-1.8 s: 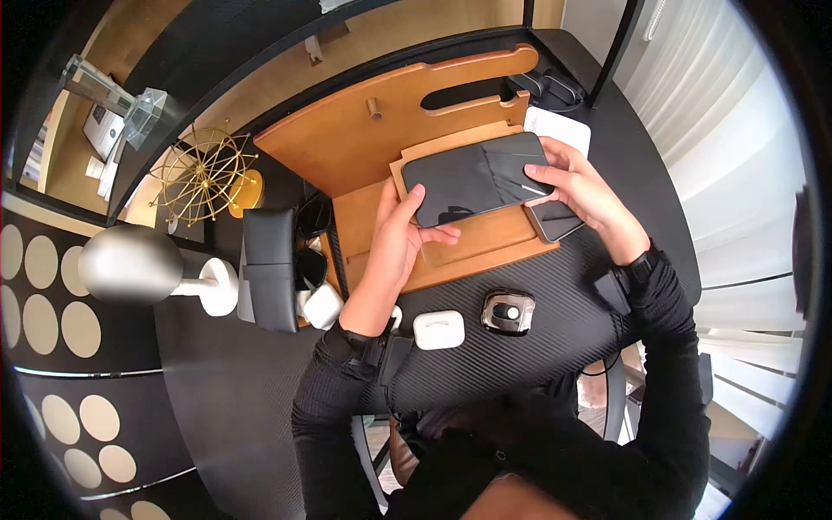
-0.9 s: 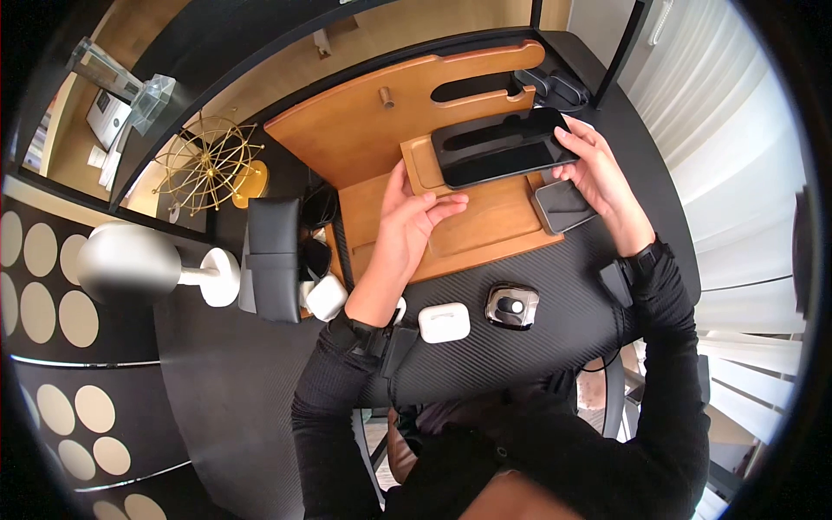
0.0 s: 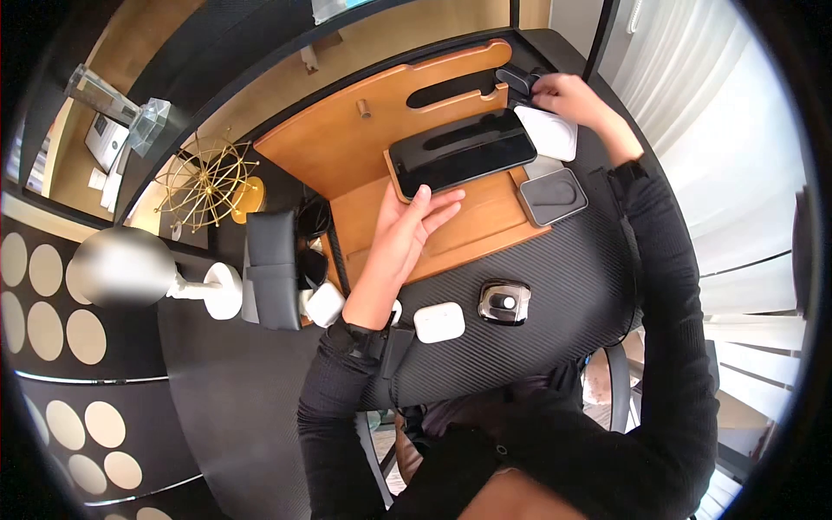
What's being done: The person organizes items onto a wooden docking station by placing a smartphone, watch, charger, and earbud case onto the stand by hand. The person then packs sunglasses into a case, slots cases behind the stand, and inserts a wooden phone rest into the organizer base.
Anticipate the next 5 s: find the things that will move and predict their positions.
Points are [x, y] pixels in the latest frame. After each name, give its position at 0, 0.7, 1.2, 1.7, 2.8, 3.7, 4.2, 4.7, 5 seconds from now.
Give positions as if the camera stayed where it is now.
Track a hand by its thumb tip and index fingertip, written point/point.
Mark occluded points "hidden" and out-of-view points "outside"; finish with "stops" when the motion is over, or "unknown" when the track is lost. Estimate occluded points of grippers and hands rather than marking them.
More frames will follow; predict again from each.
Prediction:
black watch with strap: [523, 82] [530, 82] [475, 64] [506, 71] stops
white magnetic charger pack: [549, 133] [549, 133] [549, 133] [549, 133] [549, 133] [558, 197] [512, 213] [489, 223] [485, 210]
left hand: [423, 185]/[430, 169] [425, 186]/[408, 159] [443, 196]/[436, 158] [450, 192]/[448, 160] [440, 192]/[442, 171] [499, 332]/[526, 286] [485, 344]/[515, 297] unknown
right hand: [537, 98]/[533, 90] [535, 98]/[536, 80] [533, 103]/[504, 60] [540, 129]/[538, 118] [525, 162]/[539, 161] [576, 233]/[551, 184] [536, 236]/[519, 199] [524, 239]/[508, 216] [522, 226]/[509, 201]

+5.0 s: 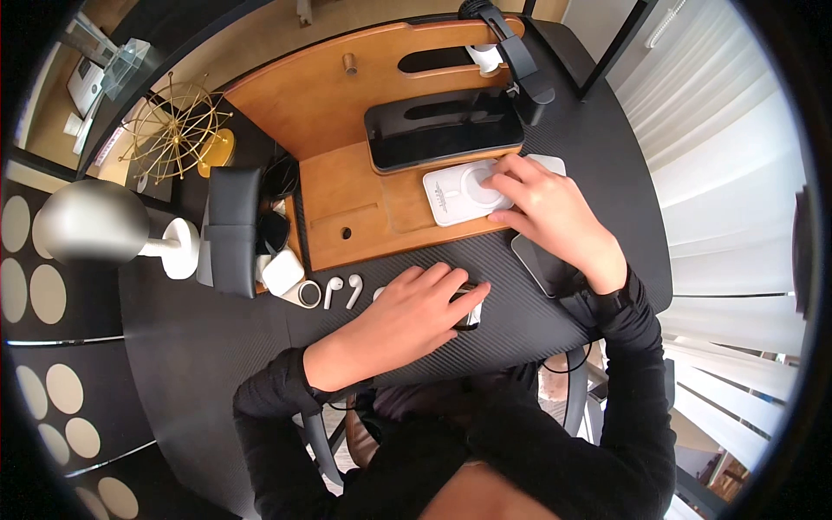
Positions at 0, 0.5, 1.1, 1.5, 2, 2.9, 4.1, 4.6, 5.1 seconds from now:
metal tin base with black foam insert: [543, 266] [543, 266] [543, 266] [543, 266] [511, 268] [558, 288] [449, 242] [462, 245] [468, 257]
silver tin lid: [549, 166] [548, 185] [553, 182] [554, 182] [564, 183] stops
silver teardrop-shaped ring tool: [303, 294] [303, 294] [301, 294] [300, 295] [323, 301] [563, 268] [465, 243] [469, 252] [471, 261]
left hand: [450, 333]/[486, 290] [449, 334]/[485, 287] [342, 305]/[348, 259] [293, 321]/[293, 292] [319, 320]/[316, 309] [517, 288]/[551, 236] [462, 252]/[457, 206] [462, 259]/[461, 213] [456, 254]/[465, 212]
right hand: [504, 216]/[495, 188] [552, 196]/[546, 156] [558, 199]/[551, 157] [566, 202]/[545, 159] [553, 264]/[557, 242] [577, 273]/[566, 249] [482, 239]/[485, 229] [482, 238]/[485, 201] [496, 251]/[493, 238]

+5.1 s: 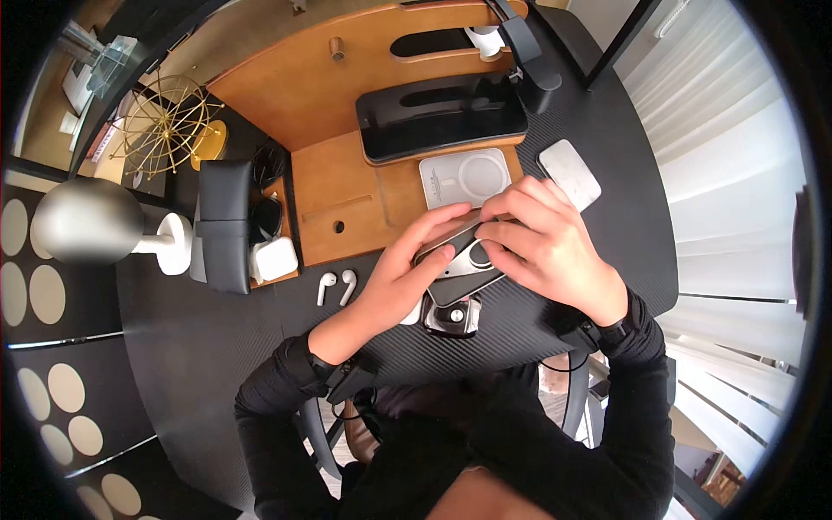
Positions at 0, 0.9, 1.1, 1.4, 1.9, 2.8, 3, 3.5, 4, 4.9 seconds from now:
metal tin base with black foam insert: [462, 264] [458, 251] [455, 251] [455, 250] [463, 260] [458, 249] [448, 242] [455, 270] [438, 259] [469, 243]
silver tin lid: [571, 174] [571, 174] [571, 174] [571, 174] [571, 174] [555, 234] [501, 231] [486, 217] [462, 244] [467, 220]
silver teardrop-shaped ring tool: [469, 259] [468, 246] [466, 247] [469, 247] [471, 256] [463, 246] [452, 233] [458, 262] hidden hidden
left hand: [453, 251]/[464, 205] [450, 244]/[461, 210] [466, 264]/[466, 216] [463, 265]/[459, 214] [459, 271]/[466, 216] [420, 233]/[460, 202] [408, 221]/[434, 183] [413, 217]/[460, 210] [436, 246]/[436, 182] [459, 263]/[447, 213]
right hand: [496, 249]/[493, 235] [499, 268]/[498, 261] [494, 278]/[489, 269] [489, 268]/[477, 191] [483, 247]/[474, 213] [567, 265]/[528, 187] [505, 261]/[483, 184] [488, 246]/[484, 168] [463, 277]/[459, 189] [482, 248]/[481, 201]

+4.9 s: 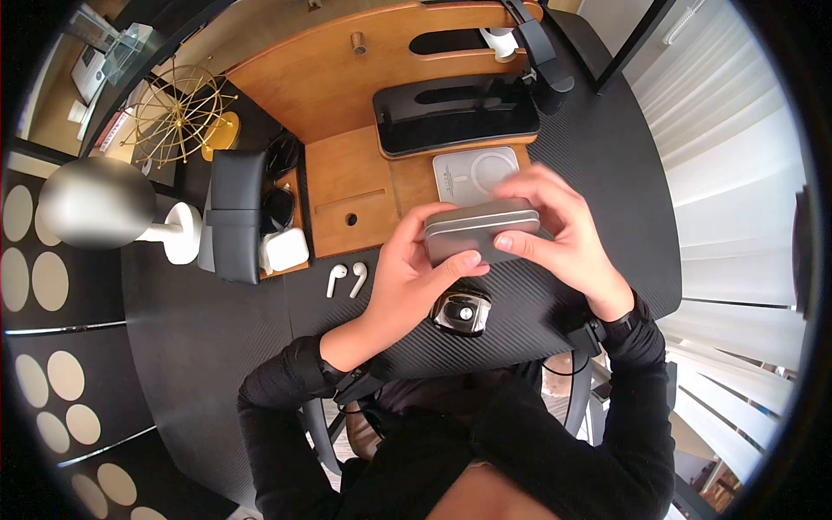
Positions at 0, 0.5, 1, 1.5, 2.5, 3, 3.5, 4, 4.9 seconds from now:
metal tin base with black foam insert: [481, 238] [532, 219] [550, 160] [554, 124] [494, 156] [546, 132] hidden hidden hidden
silver tin lid: [481, 213] [527, 205] [546, 153] [554, 120] [494, 153] hidden hidden hidden hidden
left hand: [473, 256]/[461, 207] [472, 270]/[480, 216] [453, 272]/[462, 208] [446, 263]/[461, 208] [463, 218]/[444, 159] [465, 220]/[440, 154] [464, 215]/[438, 154] [465, 212]/[432, 167] [360, 295]/[347, 257]
right hand: [496, 241]/[495, 196] [551, 191]/[531, 174] [555, 136]/[547, 120] [554, 118]/[549, 106] [516, 146]/[509, 102] [541, 112]/[532, 97] [512, 138]/[517, 111] [502, 144]/[507, 135] [433, 321]/[428, 283]

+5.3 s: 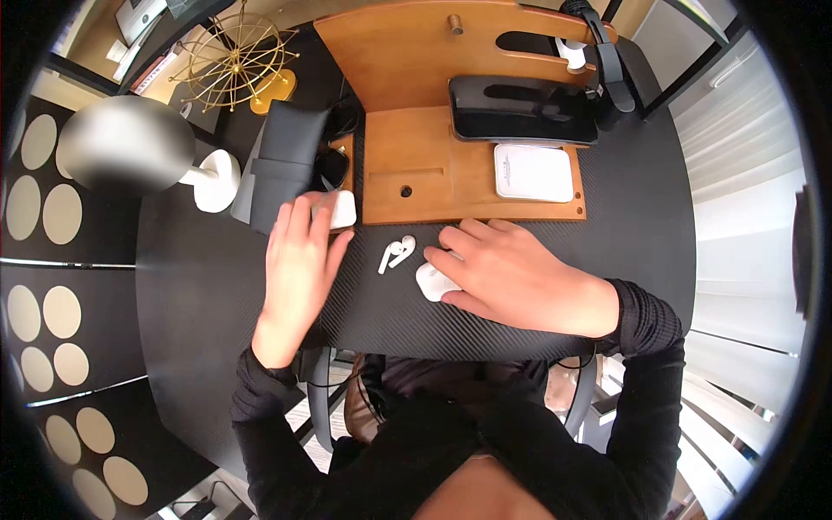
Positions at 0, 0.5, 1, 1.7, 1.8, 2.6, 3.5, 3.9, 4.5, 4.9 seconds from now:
white wireless earbud: [389, 255] [385, 269] [407, 258] [396, 244] [389, 260] [382, 258] [389, 239] [383, 239] [376, 239] [375, 241]
white wireless earbud: [404, 250] hidden hidden hidden hidden hidden hidden hidden [421, 245] [388, 233]
small white earbud case: [338, 209] [344, 235] [360, 237] [359, 247] [359, 249] [367, 247] [391, 253] [383, 252] [379, 238] [384, 239]
left hand: [341, 234]/[334, 200] [368, 255]/[349, 222] [350, 223]/[375, 217] [353, 242]/[366, 219] [354, 244]/[367, 219] [361, 253]/[372, 202] [390, 277]/[387, 222] [390, 276]/[383, 223] [380, 258]/[372, 210] [385, 261]/[377, 216]
right hand: [458, 291]/[452, 265] [401, 260]/[402, 258] [425, 253]/[412, 240] [414, 249]/[411, 235] [404, 261]/[396, 246] [399, 255]/[390, 242] [434, 252]/[430, 241] [408, 271]/[405, 254] [436, 249]/[441, 245] [421, 236]/[408, 227]

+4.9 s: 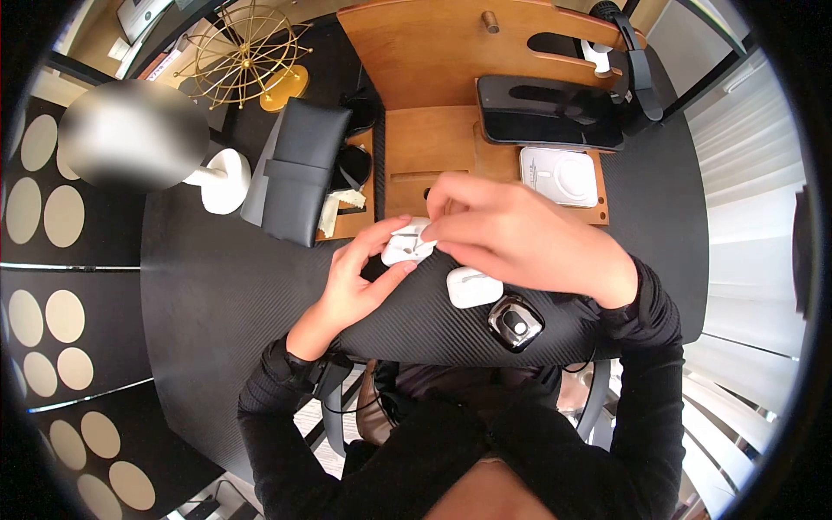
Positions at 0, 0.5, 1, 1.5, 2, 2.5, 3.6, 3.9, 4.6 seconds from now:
white wireless earbud: [400, 247] [400, 258] [409, 264] [408, 262] [407, 261] [406, 259] [405, 261] hidden hidden
white wireless earbud: [422, 243] [414, 248] [430, 239] [447, 231] [447, 227] [419, 236] [422, 263] hidden hidden
small white earbud case: [407, 244] [406, 259] [415, 267] [413, 269] [410, 268] [414, 259] [414, 257] [410, 266] [500, 192]
wide white earbud case: [474, 286] [474, 286] [474, 286] [474, 286] [474, 286] [474, 286] [474, 286] [474, 286] [480, 259]
left hand: [410, 267]/[402, 222] [414, 281]/[409, 227] [418, 289]/[419, 233] [414, 291]/[413, 231] [413, 285]/[390, 212] [412, 286]/[401, 228] [414, 284]/[395, 229] [416, 289]/[395, 222] [462, 285]/[482, 241]
right hand: [456, 246]/[443, 236] [446, 259]/[433, 246] [456, 264]/[454, 251] [444, 264]/[412, 243] [448, 261]/[407, 246] [443, 238]/[440, 225] [425, 250]/[420, 217] [428, 278]/[409, 250] [525, 208]/[517, 193]

